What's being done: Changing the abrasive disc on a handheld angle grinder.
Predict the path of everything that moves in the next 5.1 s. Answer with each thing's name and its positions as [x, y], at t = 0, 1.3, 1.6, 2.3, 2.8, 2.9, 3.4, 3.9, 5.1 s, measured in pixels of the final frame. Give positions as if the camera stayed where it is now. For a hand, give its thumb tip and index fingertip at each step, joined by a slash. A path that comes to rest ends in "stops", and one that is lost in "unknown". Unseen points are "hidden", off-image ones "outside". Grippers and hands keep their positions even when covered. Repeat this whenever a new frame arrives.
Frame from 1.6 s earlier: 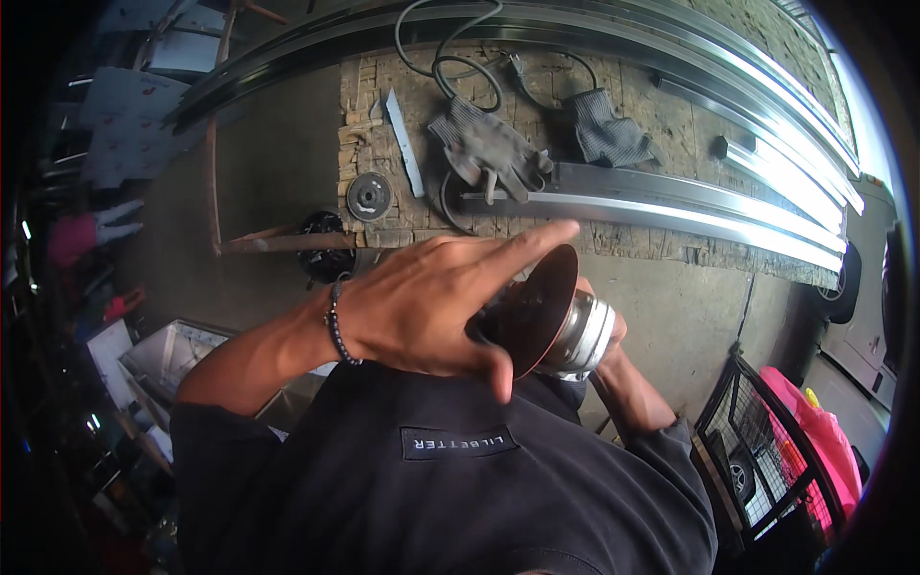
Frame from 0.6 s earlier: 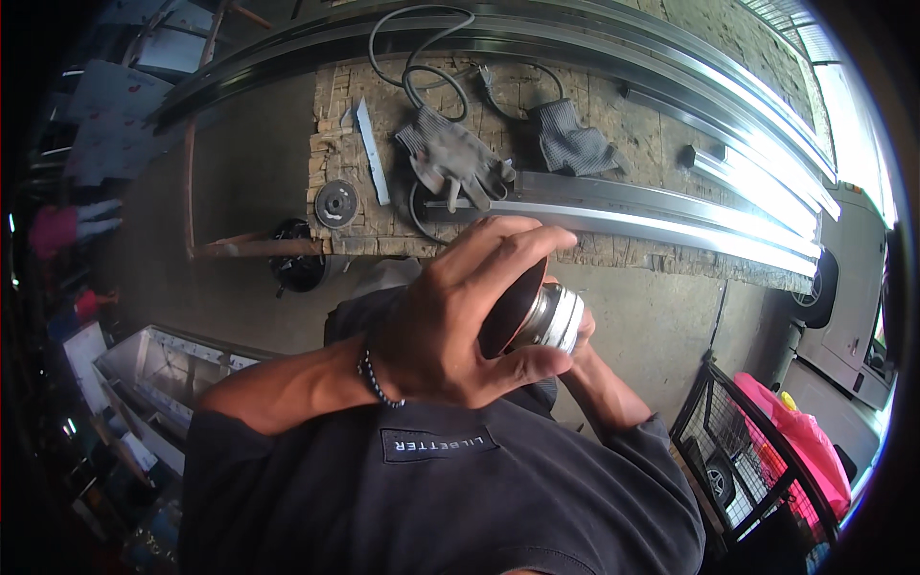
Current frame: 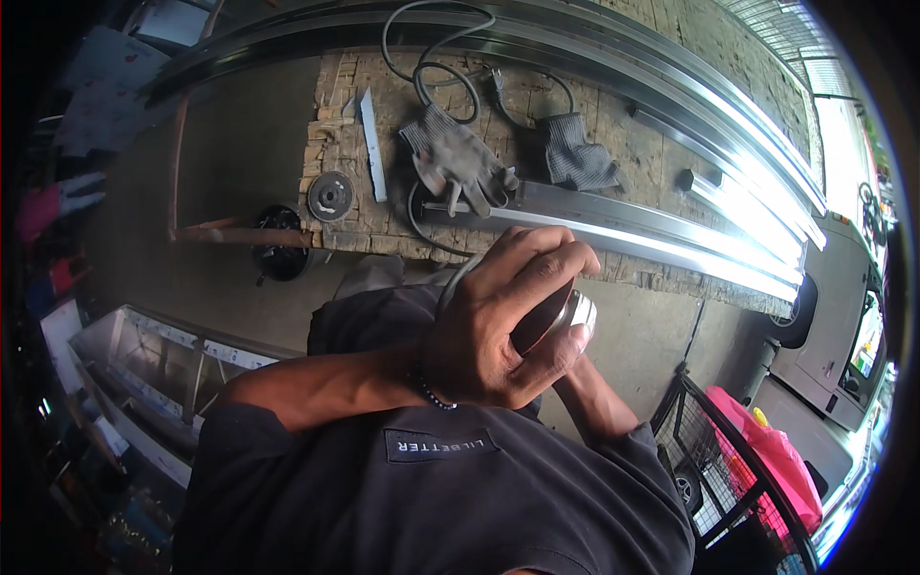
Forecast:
teal and silver angle grinder: [572, 319] [550, 357] [526, 341] [532, 332] [540, 308] [523, 293] [495, 273] [482, 261] [509, 280]
reddish-brown abrasive disc: [540, 319] [510, 360] [494, 329] [497, 311] [513, 275] [498, 258] [477, 238] [452, 216] [475, 251]
gray knit work glove: [456, 160] [456, 160] [456, 160] [456, 160] [458, 162] [450, 159] [457, 225] [466, 197] [404, 157]
left hand: [575, 330]/[591, 258] [509, 443]/[598, 331] [519, 420]/[575, 277] [445, 384]/[554, 330] [435, 158]/[407, 165] [427, 143]/[407, 154] [446, 309]/[473, 224] [488, 211]/[484, 136] [474, 333]/[546, 190]
right hand: [563, 323]/[507, 288] [554, 340]/[503, 290] [556, 327]/[480, 300] [560, 321]/[476, 302] [574, 302]/[518, 269] [562, 288]/[508, 258] [523, 224]/[460, 221] [517, 232]/[457, 227] [547, 255]/[486, 238]

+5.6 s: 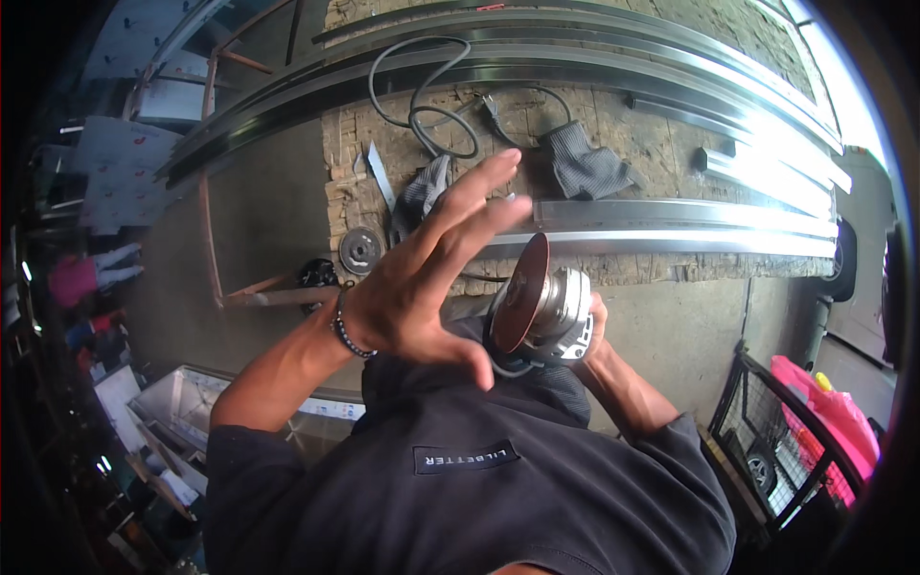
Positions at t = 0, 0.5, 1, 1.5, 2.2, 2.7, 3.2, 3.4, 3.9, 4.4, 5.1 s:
teal and silver angle grinder: [558, 319] [583, 327] [578, 318] [567, 325] [570, 326] [571, 323] [597, 316] [590, 323] [584, 320] [577, 328] [577, 334]
reddish-brown abrasive disc: [522, 295] [548, 305] [534, 299] [531, 304] [535, 307] [533, 304] [567, 280] [548, 300] [545, 303] [526, 317] [530, 326]
left hand: [492, 390]/[533, 204] [510, 216]/[520, 237] [518, 339]/[509, 202] [509, 202]/[487, 235] [509, 205]/[489, 219] [579, 277]/[534, 267] [547, 366]/[538, 202] [531, 391]/[560, 222] [509, 396]/[575, 283] [512, 390]/[571, 294] [532, 323]/[552, 378]
right hand: [588, 297]/[524, 280] [592, 311]/[539, 299] [562, 311]/[519, 286] [571, 310]/[523, 293] [562, 321]/[531, 294] [571, 307]/[532, 278] [582, 297]/[548, 268] [562, 310]/[536, 273] [538, 322]/[539, 283] [577, 311]/[532, 287] [576, 299]/[518, 299]

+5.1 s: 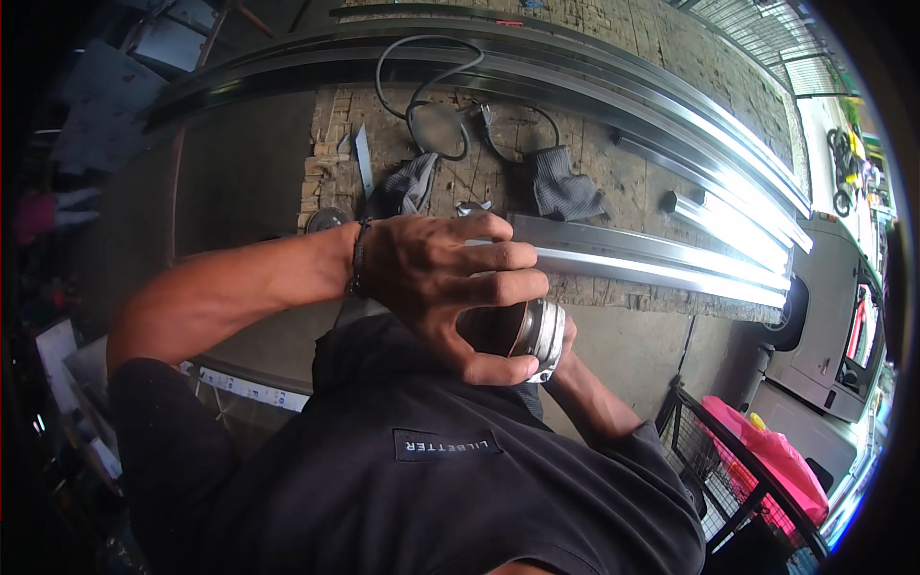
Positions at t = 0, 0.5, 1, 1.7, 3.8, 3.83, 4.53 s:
teal and silver angle grinder: [538, 339] [545, 325] [561, 332] [553, 316] [388, 286] [380, 288] [189, 322]
reddish-brown abrasive disc: [499, 325] [514, 297] [529, 305] [530, 280] [344, 237] [336, 238] [169, 293]
gray knit work glove: [404, 187] [404, 187] [404, 187] [409, 187] [229, 283] [231, 297] [175, 327]
left hand: [506, 320]/[534, 369] [512, 270]/[523, 200] [515, 322]/[520, 269] [410, 177]/[392, 173] [192, 256]/[192, 240] [208, 268]/[209, 252] [256, 356]/[248, 333]
right hand: [542, 306]/[483, 299] [579, 309]/[515, 277] [550, 303]/[502, 275] [564, 307]/[516, 282] [410, 245]/[374, 253] [403, 243]/[367, 252] [172, 354]/[204, 316]

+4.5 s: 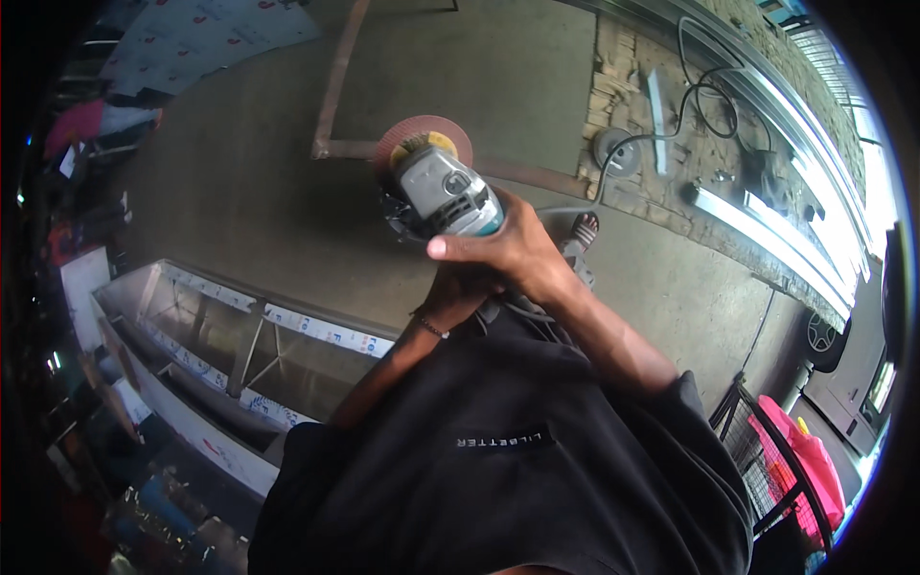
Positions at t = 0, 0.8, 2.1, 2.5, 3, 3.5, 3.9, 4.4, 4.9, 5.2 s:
teal and silver angle grinder: [457, 208] [259, 319] [71, 225] [171, 130] [192, 240] [245, 174] [265, 145] [272, 151] stops
reddish-brown abrasive disc: [423, 155] [169, 297] [35, 248] [169, 104] [179, 355] [261, 229] [263, 187] stops
left hand: [501, 281]/[492, 250] [361, 264]/[337, 212] [170, 167]/[191, 142] [272, 139]/[304, 127] [238, 161]/[285, 164] [278, 45]/[293, 43] [230, 132]/[274, 120] [248, 136]/[282, 128] stops
right hand: [435, 252]/[456, 209] [302, 376]/[275, 271] [90, 234]/[67, 186] [144, 153]/[207, 81] [158, 311]/[237, 282] [237, 189]/[286, 186] [251, 153]/[298, 152] [260, 157]/[298, 154] [258, 154]/[298, 146] [257, 154]/[296, 145]

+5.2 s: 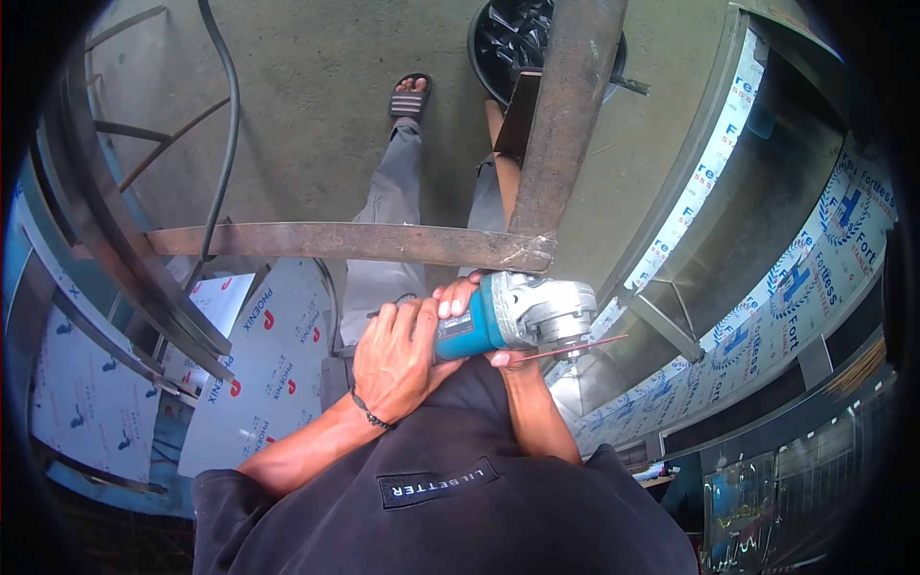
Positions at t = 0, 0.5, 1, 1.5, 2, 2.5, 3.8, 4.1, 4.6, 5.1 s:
teal and silver angle grinder: [486, 318] [489, 319] [489, 318] [496, 328] [497, 336] [499, 333] [502, 333] [502, 331] [509, 338] [514, 340]
reddish-brown abrasive disc: [571, 349] [572, 351] [572, 346] [578, 363] [580, 373] [584, 371] [573, 355] [563, 349] [576, 355] [597, 376]
left hand: [452, 353]/[439, 304] [455, 353]/[437, 297] [451, 363]/[440, 306] [457, 366]/[446, 318] [467, 371]/[451, 312] [476, 354]/[464, 296] [480, 368]/[460, 307] [480, 368]/[459, 305] [483, 371]/[464, 309] [487, 367]/[468, 307]
right hand: [494, 368]/[471, 276] [515, 374]/[487, 288] [490, 364]/[478, 279] [493, 356]/[478, 294] [488, 363]/[515, 286] [490, 363]/[539, 289] [610, 353]/[613, 347] [578, 359]/[601, 333] [601, 354]/[620, 338] [605, 360]/[634, 315]

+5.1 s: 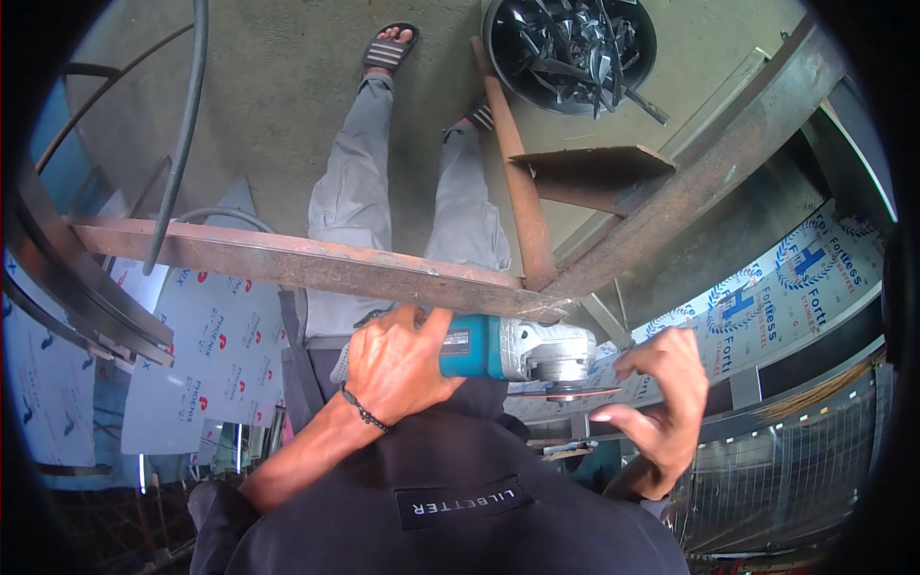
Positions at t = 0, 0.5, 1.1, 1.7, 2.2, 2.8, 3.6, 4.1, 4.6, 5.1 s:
teal and silver angle grinder: [486, 348] [492, 357] [494, 358] [458, 287] [427, 327] [422, 358] [425, 351] [401, 360] [416, 377] [406, 334]
reddish-brown abrasive disc: [563, 394] [562, 399] [566, 402] [496, 317] [458, 279] [476, 300] [506, 336] [502, 329] [497, 322] [493, 315]
gray knit work glove: hidden hidden hidden hidden [354, 437] [533, 304] [558, 402] [563, 353] [578, 322] [559, 378]
left hand: [455, 371]/[441, 310] [460, 370]/[456, 306] [463, 379]/[453, 318] [431, 333]/[417, 281] [362, 415]/[346, 383] [492, 346]/[550, 347] [552, 376]/[620, 364] [520, 383]/[572, 377] [503, 380]/[580, 362] [511, 390]/[597, 380]
right hand: [594, 406]/[625, 370] [593, 412]/[622, 390] [600, 413]/[622, 391] [429, 340]/[438, 286] [410, 322]/[434, 262] [428, 307]/[478, 260] [428, 322]/[443, 268] [394, 305]/[425, 267] [428, 329]/[440, 267] [407, 317]/[414, 264]

